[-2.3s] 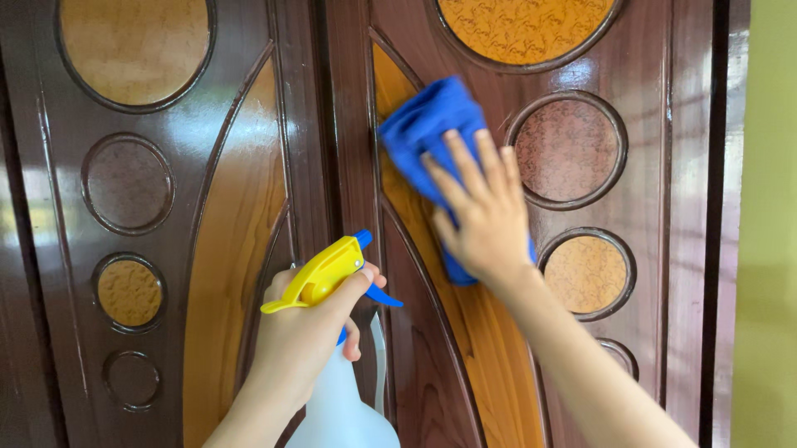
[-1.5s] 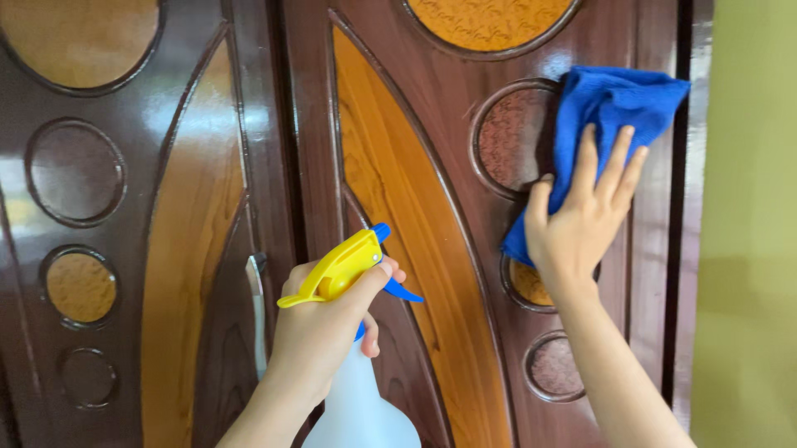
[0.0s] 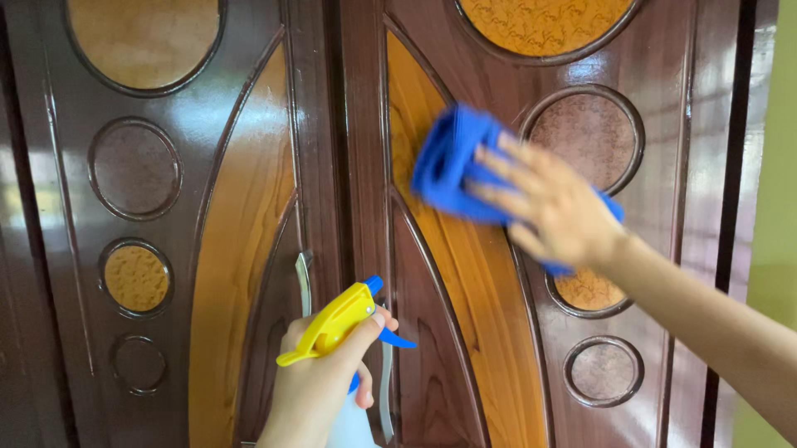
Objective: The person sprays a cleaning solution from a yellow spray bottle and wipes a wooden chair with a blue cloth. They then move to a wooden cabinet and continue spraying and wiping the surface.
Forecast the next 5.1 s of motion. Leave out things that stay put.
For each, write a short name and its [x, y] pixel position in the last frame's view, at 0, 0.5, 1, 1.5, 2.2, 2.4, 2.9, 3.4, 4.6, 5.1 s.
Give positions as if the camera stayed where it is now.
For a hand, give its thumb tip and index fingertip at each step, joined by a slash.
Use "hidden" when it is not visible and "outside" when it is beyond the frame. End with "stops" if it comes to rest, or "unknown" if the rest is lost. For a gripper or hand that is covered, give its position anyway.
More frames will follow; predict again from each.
spray bottle with yellow head: [344, 373] [400, 387] [415, 392] [423, 405] [414, 411] [394, 412] outside outside outside outside
blue cloth: [489, 180] [532, 288] [605, 91] [595, 302] [560, 109] [536, 121] [470, 208] [450, 373] [519, 383] [598, 237]
left hand: [378, 314]/[383, 326] [436, 324]/[438, 334] [452, 330]/[450, 345] [460, 341]/[459, 361] [447, 347]/[449, 363] [424, 352]/[425, 361] [397, 375]/[402, 378] [386, 425]/[393, 425] outside outside
right hand: [517, 216]/[480, 181] [568, 332]/[518, 302] [611, 131]/[591, 78] [627, 343]/[579, 317] [566, 151]/[543, 99] [545, 162]/[523, 108] [486, 254]/[454, 208] [442, 419]/[439, 375] [499, 426]/[510, 380] [574, 300]/[592, 246]

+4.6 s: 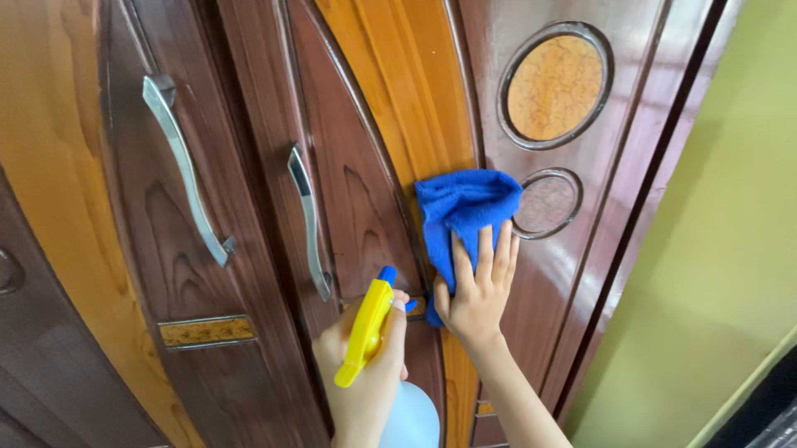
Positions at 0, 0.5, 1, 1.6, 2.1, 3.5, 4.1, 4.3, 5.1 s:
spray bottle with yellow head: [389, 373] [415, 358] [456, 355] [471, 343] [430, 347] [245, 390] [153, 381] [143, 383] [124, 407]
blue cloth: [464, 228] [570, 44] [558, 231] [624, 95] [604, 176] [376, 166] outside outside [259, 141]
left hand: [397, 306]/[403, 302] [429, 300]/[429, 294] [466, 298]/[468, 288] [478, 281]/[482, 281] [435, 285]/[432, 278] [277, 341]/[279, 324] [195, 338]/[201, 327] [187, 341]/[191, 334] [167, 377]/[174, 365]
right hand: [444, 269]/[456, 225] [531, 131]/[561, 57] [531, 271]/[551, 230] [582, 163]/[612, 104] [557, 221]/[592, 177] [363, 217]/[359, 164] outside [205, 20]/outside [258, 206]/[243, 160]

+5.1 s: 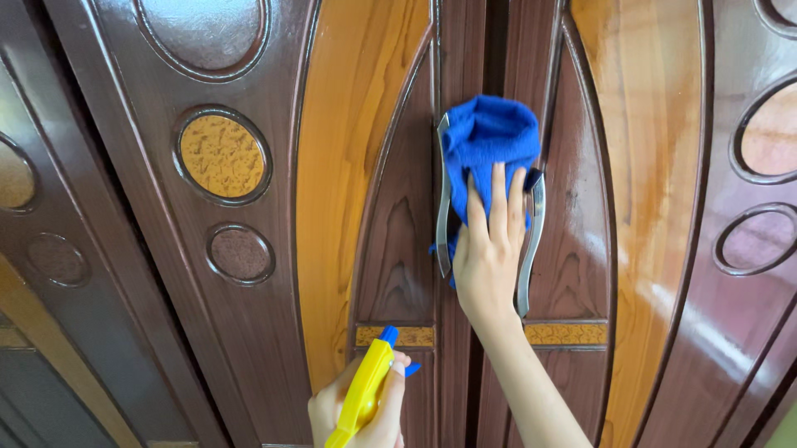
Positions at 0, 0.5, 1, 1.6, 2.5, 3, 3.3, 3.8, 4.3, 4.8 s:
spray bottle with yellow head: [365, 392] [376, 412] [403, 414] [505, 387] [535, 394] [558, 417] [583, 403] [631, 418] [656, 425] [675, 422]
blue cloth: [488, 168] [478, 288] [642, 202] [630, 220] [594, 310] [644, 255] [732, 121] [668, 341] outside [788, 278]
left hand: [398, 370]/[401, 360] [409, 385]/[413, 378] [440, 383]/[439, 377] [529, 355]/[526, 350] [549, 353]/[547, 344] [574, 370]/[570, 366] [598, 359]/[593, 351] [640, 362]/[637, 364] [665, 370]/[661, 372] [685, 364]/[683, 366]
right hand: [475, 224]/[472, 184] [475, 331]/[469, 298] [602, 255]/[612, 217] [614, 260]/[612, 219] [601, 356]/[573, 323] [659, 296]/[630, 270] [705, 175]/[706, 115] [645, 370]/[653, 345] [780, 210]/outside [739, 315]/[772, 270]

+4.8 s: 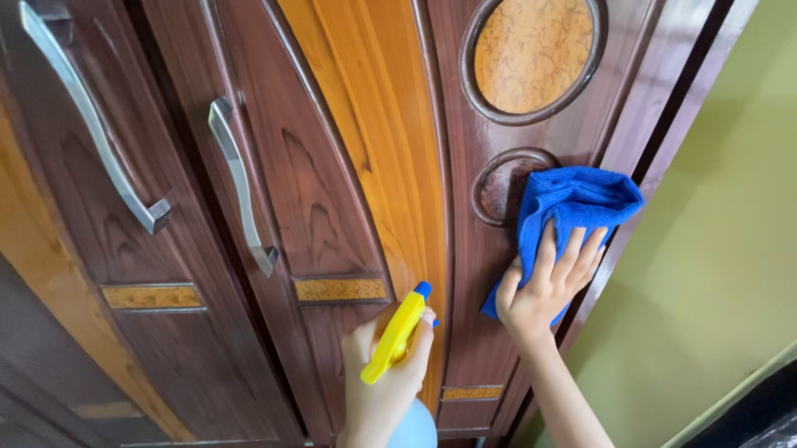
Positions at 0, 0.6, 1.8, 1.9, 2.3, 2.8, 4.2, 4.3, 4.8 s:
spray bottle with yellow head: [402, 372] [403, 417] [307, 421] [295, 434] [262, 432] [245, 430] [245, 433] [251, 432] [291, 424]
blue cloth: [567, 224] [559, 237] [425, 308] [428, 307] [382, 134] [394, 317] [403, 230] [418, 175] [425, 321]
left hand: [428, 315]/[431, 316] [427, 329]/[427, 328] [333, 328]/[335, 328] [324, 336]/[327, 336] [290, 346]/[295, 347] [275, 340]/[280, 341] [278, 345]/[284, 345] [283, 345]/[289, 346] [324, 347]/[329, 348]
right hand: [524, 261]/[553, 216] [520, 280]/[545, 243] [422, 345]/[404, 321] [424, 336]/[401, 310] [371, 198]/[354, 145] [393, 353]/[373, 327] [398, 277]/[386, 245] [407, 232]/[399, 190] [420, 358]/[413, 333]

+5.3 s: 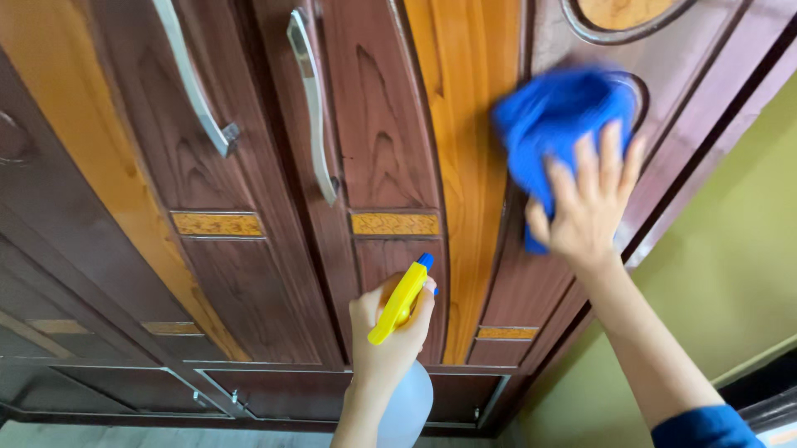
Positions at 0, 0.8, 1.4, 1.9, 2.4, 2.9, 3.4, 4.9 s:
spray bottle with yellow head: [402, 356] [448, 360] [436, 354] [378, 371] [338, 369] [318, 391] [351, 381] [420, 423]
blue cloth: [560, 139] [528, 280] [510, 161] [512, 222] [417, 222] [409, 300] [462, 260] [518, 334]
left hand: [430, 285]/[433, 289] [473, 295]/[473, 291] [453, 284]/[453, 284] [389, 304]/[391, 304] [352, 306]/[354, 304] [336, 323]/[335, 324] [377, 319]/[376, 320] [441, 355]/[440, 357]
right hand: [533, 202]/[547, 163] [514, 314]/[522, 293] [485, 216]/[489, 175] [492, 262]/[498, 234] [410, 268]/[403, 240] [416, 325]/[400, 307] [461, 299]/[454, 277] [529, 361]/[513, 343]

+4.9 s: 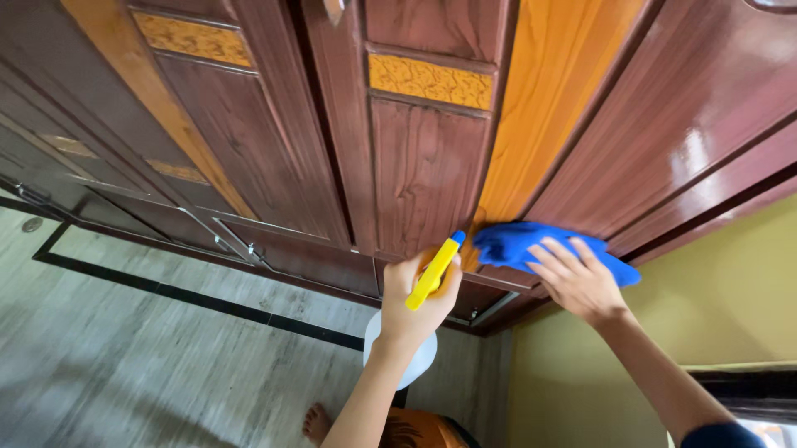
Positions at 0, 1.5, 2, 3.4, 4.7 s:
spray bottle with yellow head: [411, 319] [301, 302] [295, 305] [391, 323] [392, 313]
blue cloth: [545, 253] [412, 232] [471, 225] [530, 252] [522, 286]
left hand: [452, 257]/[451, 258] [331, 242]/[328, 247] [328, 247]/[325, 251] [423, 267]/[421, 271] [420, 263]/[417, 269]
right hand: [548, 282]/[536, 260] [414, 261]/[399, 237] [477, 255]/[461, 231] [539, 281]/[521, 256] [542, 299]/[502, 289]

